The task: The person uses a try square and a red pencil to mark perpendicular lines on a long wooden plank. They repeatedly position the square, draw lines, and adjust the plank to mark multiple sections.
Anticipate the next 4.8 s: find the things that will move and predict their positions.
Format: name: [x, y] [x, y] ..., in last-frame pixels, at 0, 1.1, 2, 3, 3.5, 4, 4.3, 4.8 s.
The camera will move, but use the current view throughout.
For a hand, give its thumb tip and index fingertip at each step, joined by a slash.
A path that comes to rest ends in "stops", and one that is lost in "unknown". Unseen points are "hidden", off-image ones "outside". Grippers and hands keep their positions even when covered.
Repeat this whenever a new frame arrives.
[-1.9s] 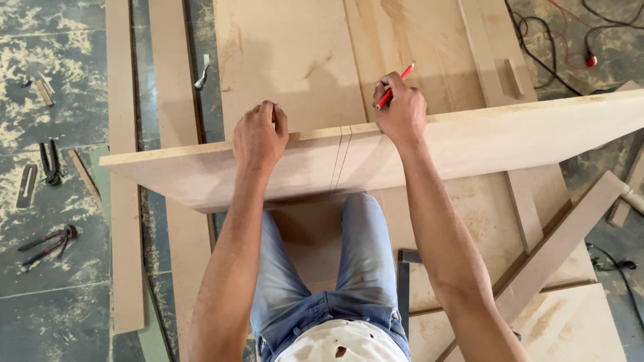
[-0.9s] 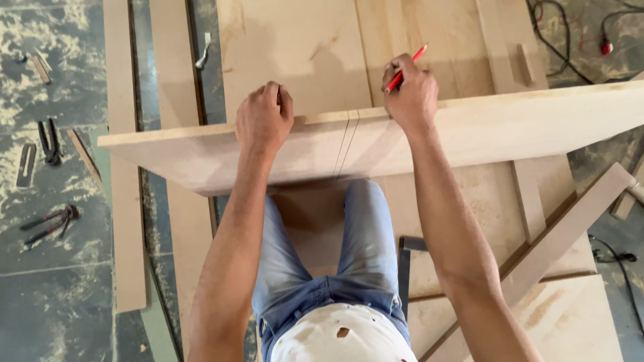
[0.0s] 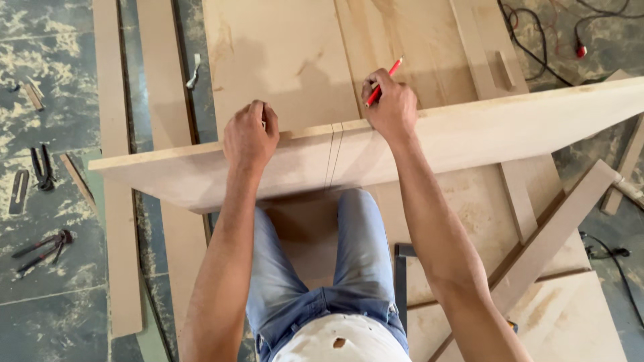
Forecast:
red pencil: [383, 82] [384, 89] [381, 86] [380, 71] [380, 72] [376, 93] stops
left hand: [269, 107]/[264, 117] [270, 114]/[266, 122] [270, 111]/[266, 118] [272, 108]/[262, 79] [270, 108]/[263, 89] [271, 113]/[267, 104] [271, 113]/[267, 106] [274, 114]/[269, 108]
right hand: [371, 92]/[370, 87] [365, 91]/[371, 88] [364, 91]/[369, 89] [363, 85]/[370, 48] [364, 88]/[368, 54] [363, 96]/[361, 89] stops

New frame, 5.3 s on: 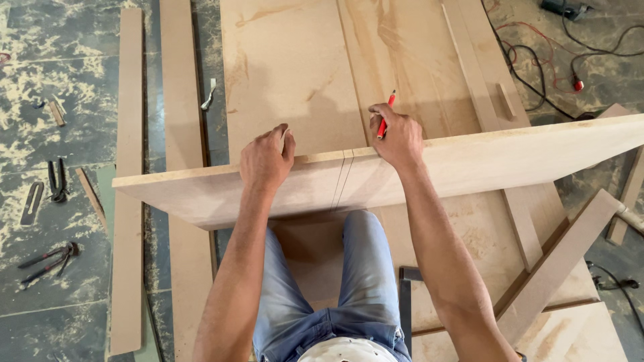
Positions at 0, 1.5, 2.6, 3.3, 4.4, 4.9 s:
long wide wooden plank: [390, 175] [388, 174] [368, 141] [360, 146] [376, 144] [370, 174]
red pencil: [386, 115] [383, 117] [357, 85] [332, 92] [409, 203] [471, 203]
left hand: [290, 133]/[285, 129] [289, 131]/[285, 126] [210, 206]/[184, 213] [214, 232]/[206, 245] [196, 218]/[201, 223] [126, 243]/[140, 251]
right hand: [376, 120]/[373, 110] [370, 117]/[371, 113] [334, 102]/[354, 93] [317, 100]/[328, 96] [416, 183]/[419, 184] [463, 189]/[467, 197]

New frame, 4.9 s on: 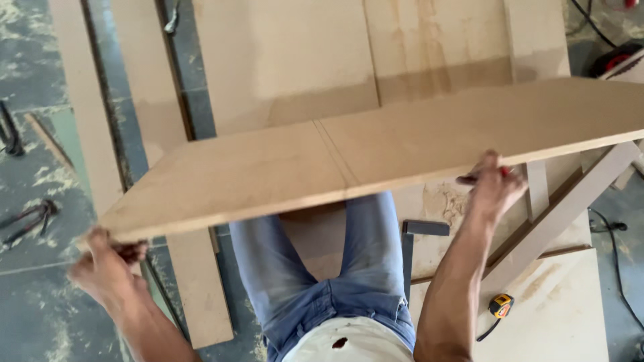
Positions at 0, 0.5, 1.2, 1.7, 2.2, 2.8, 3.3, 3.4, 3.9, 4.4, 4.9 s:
long wide wooden plank: [387, 144] [376, 119] [385, 110] [388, 107] [387, 118] [376, 93] [365, 51] [365, 48] [397, 72] [376, 79] [369, 69]
red pencil: [498, 173] [505, 99] [446, 221] [423, 270] [438, 261] [383, 153] [345, 155] [342, 151] [372, 93] [375, 144] [377, 144]
black metal try square: [408, 251] [408, 251] [408, 251] [407, 245] [434, 221] [356, 109] [324, 130] [319, 125] [317, 163] [318, 177] [311, 178]
left hand: [99, 234]/[119, 240] [202, 154]/[193, 145] [241, 134]/[202, 96] [369, 110]/[363, 71] [233, 107]/[224, 82] [276, 121]/[222, 28] [266, 91]/[250, 44] [265, 87]/[247, 41] [277, 122]/[253, 87] [274, 141]/[254, 101] [270, 127]/[245, 104]
right hand: [492, 157]/[493, 165] [499, 70]/[483, 101] [432, 187]/[429, 192] [396, 267]/[405, 266] [423, 251]/[430, 252] [361, 127]/[350, 149] [323, 135]/[317, 158] [321, 133]/[313, 154] [368, 92]/[353, 72] [366, 127]/[362, 120] [367, 131]/[361, 111]

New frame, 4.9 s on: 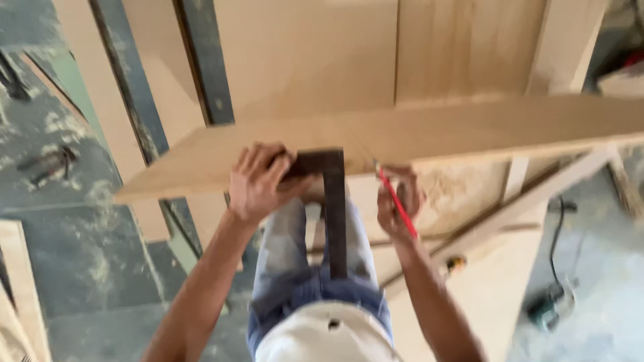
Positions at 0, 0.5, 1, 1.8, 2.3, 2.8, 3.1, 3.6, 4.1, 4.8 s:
long wide wooden plank: [402, 137] [410, 137] [413, 136] [407, 121] [430, 123] [458, 134] [486, 123] [551, 118] [537, 105] [470, 132]
red pencil: [396, 200] [403, 204] [394, 208] [392, 202] [379, 223] [448, 231] [491, 266] [454, 271] [417, 237] [293, 120]
black metal try square: [335, 199] [364, 197] [366, 195] [363, 174] [363, 178] [479, 170] [570, 212] [515, 237] [470, 231] [349, 215]
left hand: [311, 174]/[292, 155] [327, 174]/[318, 152] [326, 176]/[317, 152] [326, 167]/[317, 142] [329, 151]/[312, 118] [313, 167]/[308, 124] [369, 159]/[381, 135] [469, 149]/[477, 127] [470, 124]/[466, 101] [456, 144]/[466, 154]
right hand: [389, 184]/[388, 169] [387, 184]/[388, 177] [380, 186]/[380, 178] [381, 176]/[381, 168] [352, 213]/[347, 218] [442, 213]/[435, 215] [506, 234]/[494, 244] [466, 253]/[454, 263] unknown

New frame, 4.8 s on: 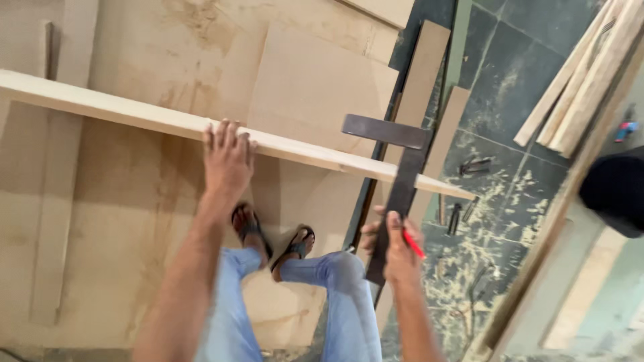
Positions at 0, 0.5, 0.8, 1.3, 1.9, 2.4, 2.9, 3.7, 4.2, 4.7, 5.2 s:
long wide wooden plank: [236, 139] [282, 154] [277, 161] [274, 167] [274, 164] [278, 164] [279, 165] [282, 168] stops
red pencil: [412, 242] [344, 208] [327, 216] [346, 200] [354, 181] [345, 193] [344, 193] [340, 203] stops
black metal try square: [406, 181] [330, 171] [313, 182] [313, 186] stops
left hand: [251, 133]/[239, 118] [279, 148]/[266, 116] [289, 152]/[299, 122] [303, 154]/[301, 134] [301, 152]/[301, 132] [301, 151]/[301, 132] [300, 151]/[302, 133] [300, 155]/[301, 139] stops
right hand: [394, 208]/[380, 205] [331, 190]/[315, 184] [313, 198]/[296, 191] [342, 184]/[345, 178] [344, 174]/[342, 170] [340, 185]/[340, 181] [338, 185]/[339, 179] [337, 196]/[337, 188] [336, 197]/[335, 191] [337, 197]/[337, 191] [334, 193]/[334, 186]

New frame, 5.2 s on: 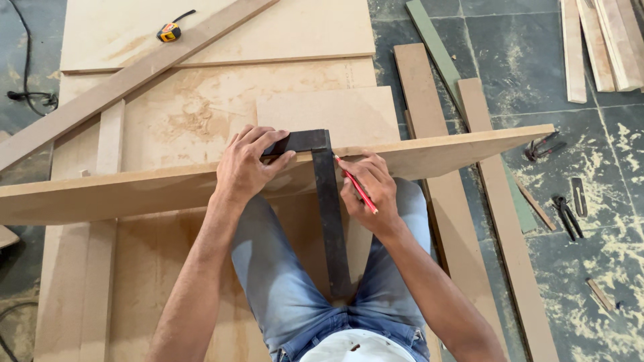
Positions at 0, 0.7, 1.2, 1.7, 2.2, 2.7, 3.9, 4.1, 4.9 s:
red pencil: [356, 184] [371, 181] [374, 178] [372, 184] [368, 183] [374, 178] [365, 179] stops
right hand: [348, 176]/[340, 160] [363, 172]/[358, 157] [367, 171]/[363, 157] [364, 177]/[359, 166] [360, 176]/[354, 164] [366, 172]/[360, 163] [358, 172]/[354, 159] stops

